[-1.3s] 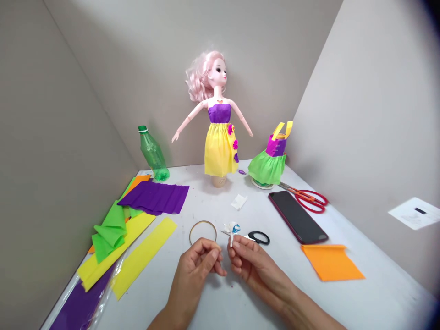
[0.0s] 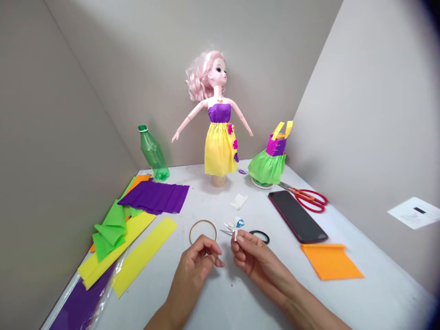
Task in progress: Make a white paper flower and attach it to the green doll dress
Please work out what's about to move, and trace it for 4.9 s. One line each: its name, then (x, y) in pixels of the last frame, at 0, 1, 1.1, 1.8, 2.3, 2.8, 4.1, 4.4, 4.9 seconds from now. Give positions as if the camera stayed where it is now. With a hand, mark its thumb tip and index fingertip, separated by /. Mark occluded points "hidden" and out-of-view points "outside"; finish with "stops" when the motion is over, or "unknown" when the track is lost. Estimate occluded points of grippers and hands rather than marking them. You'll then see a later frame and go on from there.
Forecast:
white and blue pleated paper flower: (236, 226) (246, 215) (247, 216) (237, 230) (229, 243) (208, 231) (236, 263) (247, 277) (235, 285)
left hand: (217, 251)/(219, 254) (227, 257)/(224, 252) (229, 258)/(225, 252) (222, 252)/(218, 253) (223, 257)/(223, 263) (208, 242)/(206, 248) (220, 259)/(226, 264) (222, 266)/(233, 271) (225, 266)/(236, 271)
right hand: (236, 238)/(237, 244) (247, 226)/(248, 232) (247, 227)/(247, 232) (235, 241)/(235, 246) (226, 251)/(228, 257) (236, 269)/(235, 274) (334, 293)/(320, 273) (234, 252)/(232, 258) (231, 281)/(235, 273)

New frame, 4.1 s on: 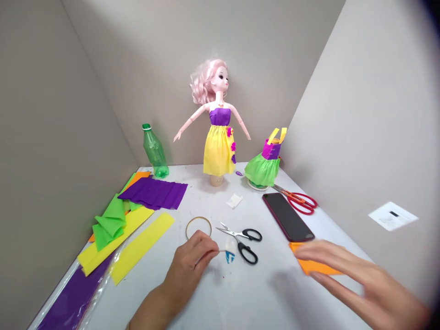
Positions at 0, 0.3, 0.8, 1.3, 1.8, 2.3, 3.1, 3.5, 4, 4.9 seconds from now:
white and blue pleated paper flower: (228, 254) (237, 267) (225, 273) (221, 264) (222, 263) (222, 262) (222, 259) (221, 256) (221, 253) (223, 258)
left hand: (213, 249)/(218, 255) (214, 256)/(224, 261) (218, 257)/(227, 262) (222, 251)/(221, 252) (222, 250)/(220, 251) (222, 249)/(219, 253) (222, 250)/(217, 256) (221, 251)/(216, 256) (218, 246)/(214, 251) (222, 250)/(216, 255)
right hand: (312, 282)/(302, 264) (226, 242)/(224, 248) (222, 268)/(226, 263) (219, 258)/(223, 257) (222, 257)/(225, 254) (223, 259)/(222, 253) (228, 254)/(221, 250) (227, 252)/(224, 255) (226, 247)/(227, 249) (231, 251)/(229, 253)

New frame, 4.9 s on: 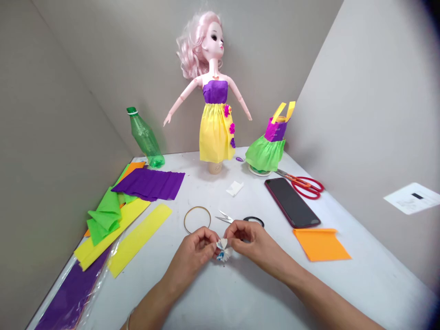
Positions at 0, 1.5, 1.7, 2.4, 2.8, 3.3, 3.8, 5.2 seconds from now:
white and blue pleated paper flower: (223, 250) (221, 243) (221, 242) (220, 241) (219, 239) (219, 240) (219, 242) (222, 249)
left hand: (221, 242)/(215, 246) (218, 237)/(214, 242) (215, 236)/(213, 241) (215, 237)/(213, 241) (217, 237)/(213, 242) (216, 238)/(214, 243) (212, 241)/(219, 237) (213, 241)/(220, 245)
right hand: (231, 242)/(228, 244) (231, 237)/(228, 235) (231, 239)/(234, 239) (231, 237)/(224, 239) (228, 240)/(226, 241) (230, 240)/(229, 244) (229, 240)/(228, 244) (233, 236)/(226, 241)

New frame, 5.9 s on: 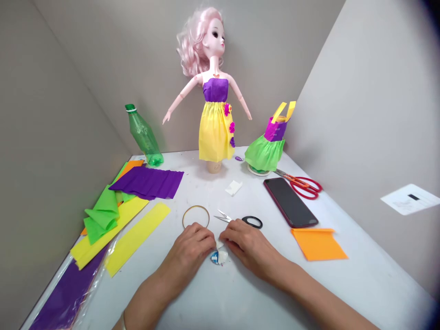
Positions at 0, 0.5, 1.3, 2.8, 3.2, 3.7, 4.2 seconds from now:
left hand: (214, 246)/(215, 253) (210, 246)/(213, 252) (210, 248)/(211, 254) (210, 246)/(212, 251) (209, 246)/(209, 253) (203, 248)/(206, 254) (204, 252)/(207, 256)
right hand: (229, 240)/(222, 246) (227, 242)/(224, 249) (227, 245)/(224, 250) (225, 246)/(225, 253) (226, 247)/(227, 255) stops

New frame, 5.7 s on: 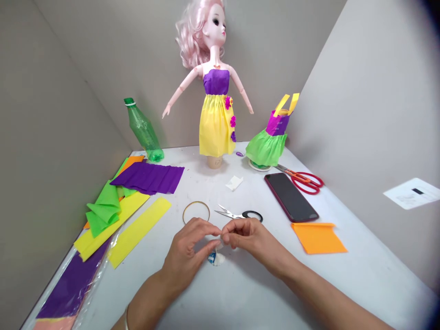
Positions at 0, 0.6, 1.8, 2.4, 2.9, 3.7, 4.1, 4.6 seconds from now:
thin tape roll: (196, 214) (196, 214) (197, 214) (207, 214) (205, 210) (194, 212) (198, 212) (200, 212)
small black-handled scissors: (239, 216) (239, 216) (239, 216) (239, 216) (239, 219) (232, 214) (227, 228) (227, 226)
left hand: (218, 240)/(222, 235) (216, 241)/(221, 243) (195, 226)/(201, 223) (206, 226)/(210, 216) (201, 219)/(202, 217) (192, 212)/(189, 209) (195, 216)/(193, 210) (199, 221)/(193, 202)
right hand: (222, 238)/(223, 243) (220, 243)/(221, 249) (230, 224)/(225, 225) (224, 238)/(210, 226) (240, 226)/(236, 215) (243, 222)/(231, 209) (236, 235)/(223, 220) (239, 230)/(223, 220)

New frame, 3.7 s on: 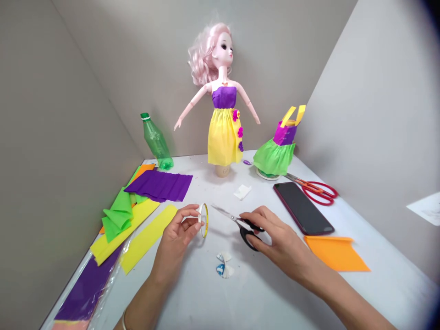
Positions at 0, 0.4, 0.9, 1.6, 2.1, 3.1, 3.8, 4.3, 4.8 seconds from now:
small black-handled scissors: (241, 224) (236, 238) (236, 236) (237, 240) (237, 237) (239, 245) (239, 246) (242, 245) (245, 222)
left hand: (202, 221)/(198, 218) (204, 225)/(202, 219) (208, 230)/(202, 210) (207, 230)/(198, 208) (202, 226)/(193, 205) (204, 222)/(208, 221) (202, 223)/(203, 227) (202, 223)/(199, 228) (207, 228)/(205, 231)
right hand: (252, 232)/(239, 219) (246, 246)/(232, 230) (248, 241)/(232, 230) (252, 241)/(234, 237) (251, 235)/(234, 232) (240, 256)/(231, 243) (238, 257)/(230, 243) (242, 257)/(232, 239) (256, 224)/(251, 230)

